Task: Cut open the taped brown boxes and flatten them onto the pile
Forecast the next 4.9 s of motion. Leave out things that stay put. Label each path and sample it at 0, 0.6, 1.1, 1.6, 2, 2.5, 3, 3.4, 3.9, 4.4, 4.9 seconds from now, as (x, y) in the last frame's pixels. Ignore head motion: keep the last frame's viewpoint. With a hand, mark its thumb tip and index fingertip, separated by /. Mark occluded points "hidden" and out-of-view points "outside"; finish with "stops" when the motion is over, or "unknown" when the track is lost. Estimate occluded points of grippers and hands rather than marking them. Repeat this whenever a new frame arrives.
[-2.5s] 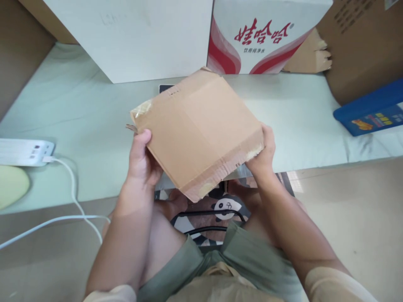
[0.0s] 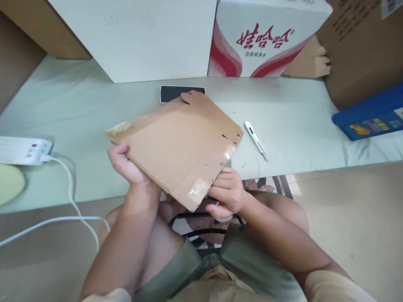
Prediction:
brown cardboard box with tape remnants: (176, 149) (192, 169) (367, 41) (397, 6) (314, 60) stops
brown cardboard box with partly taped seam: (54, 29) (54, 29) (54, 29) (54, 29) (54, 29) (54, 29) outside outside hidden (173, 137) (159, 87)
right hand: (205, 209)/(207, 199) (255, 150)/(247, 148) (339, 118)/(321, 121) (341, 50)/(352, 65) (303, 85)/(307, 84) (148, 92)/(141, 88) (6, 67)/(2, 62) (108, 122)/(134, 127) (214, 157)/(228, 126) (228, 174)/(222, 151) (208, 179)/(196, 148)

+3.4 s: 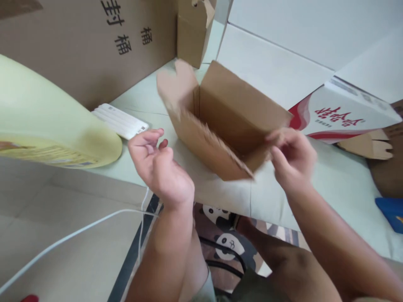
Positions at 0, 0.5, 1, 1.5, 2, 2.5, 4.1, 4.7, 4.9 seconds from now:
brown cardboard box with partly taped seam: (224, 122) (236, 171) (225, 181) (228, 126) (244, 174) (246, 175) (265, 188) stops
white utility knife: (311, 191) (311, 191) (311, 191) (311, 191) (311, 191) (311, 191) outside (334, 201) (334, 200)
left hand: (170, 148)/(165, 144) (268, 154)/(254, 150) (252, 155)/(258, 149) (232, 136)/(233, 148) (265, 182)/(247, 185) (285, 185)/(284, 171) (293, 198)/(294, 183) stops
right hand: (269, 146)/(273, 154) (301, 197)/(333, 179) (324, 221)/(322, 198) (302, 217)/(295, 185) (346, 237)/(320, 214) (315, 225)/(306, 217) (370, 201)/(344, 178) (308, 192)/(311, 171) (311, 191)/(311, 171)

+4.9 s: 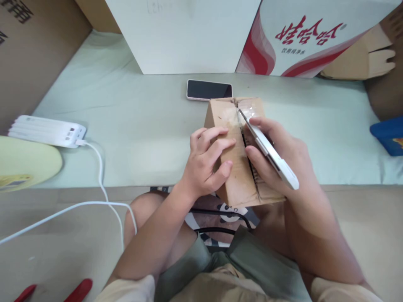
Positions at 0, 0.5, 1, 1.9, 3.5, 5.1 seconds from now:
brown cardboard box with partly taped seam: (244, 153) (244, 153) (244, 152) (245, 152) (260, 149) (222, 120)
white utility knife: (269, 151) (273, 149) (269, 145) (275, 156) (366, 168) (278, 130)
left hand: (229, 162)/(235, 144) (228, 162)/(234, 144) (229, 160)/(234, 145) (230, 161)/(235, 144) (227, 161)/(233, 142) (182, 125)/(175, 116)
right hand: (245, 149)/(243, 124) (246, 147)/(247, 121) (246, 142)/(243, 121) (245, 146)/(248, 136) (335, 141)/(330, 137) (285, 164)/(254, 138)

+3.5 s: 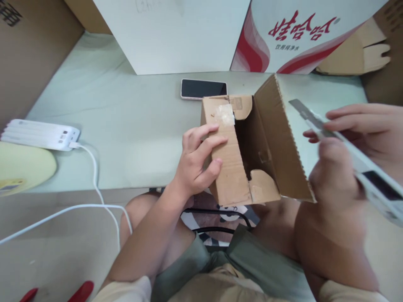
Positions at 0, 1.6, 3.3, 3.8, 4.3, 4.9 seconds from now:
brown cardboard box with partly taped seam: (252, 147) (215, 119) (215, 141) (205, 126) (204, 124) outside
white utility knife: (353, 164) (240, 143) stops
left hand: (219, 160)/(226, 141) (174, 125)/(168, 116) (174, 128)/(167, 129) unknown
right hand: (324, 137)/(319, 133) (278, 162)/(249, 136) (289, 138)/(263, 132) (279, 130)/(271, 129) (278, 137)/(267, 145) outside

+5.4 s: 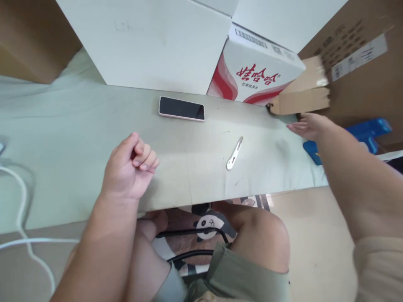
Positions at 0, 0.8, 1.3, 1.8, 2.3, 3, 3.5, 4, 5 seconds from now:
brown cardboard box with heavily taped seam: (35, 40) (35, 40) (35, 40) (35, 40) (31, 36) (173, 169) (159, 180) (143, 177) (106, 192)
left hand: (137, 134)/(135, 155) (108, 136)/(92, 168) (93, 139)/(77, 172) (64, 140)/(52, 174) (24, 145)/(8, 182) outside (38, 149)/(62, 139) unknown
right hand: (296, 112)/(290, 113) (177, 125)/(170, 100) (177, 124)/(177, 110) (103, 101)/(85, 76) outside (213, 201)/(204, 215) (218, 202)/(217, 207) (201, 186)/(226, 160) (220, 180)/(202, 167)

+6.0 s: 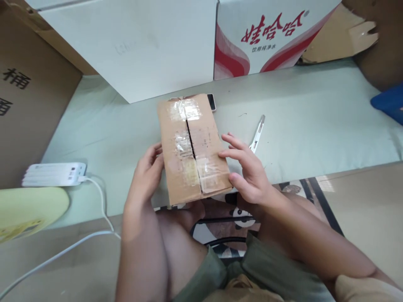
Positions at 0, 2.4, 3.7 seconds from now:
brown cardboard box with heavily taped seam: (192, 149) (214, 189) (211, 189)
white utility knife: (257, 135) (240, 171) (225, 175)
left hand: (170, 151)/(170, 147) (182, 171)/(176, 150) (181, 169)/(179, 150)
right hand: (224, 177)/(215, 158) (211, 166)/(209, 163) (210, 172)/(202, 172)

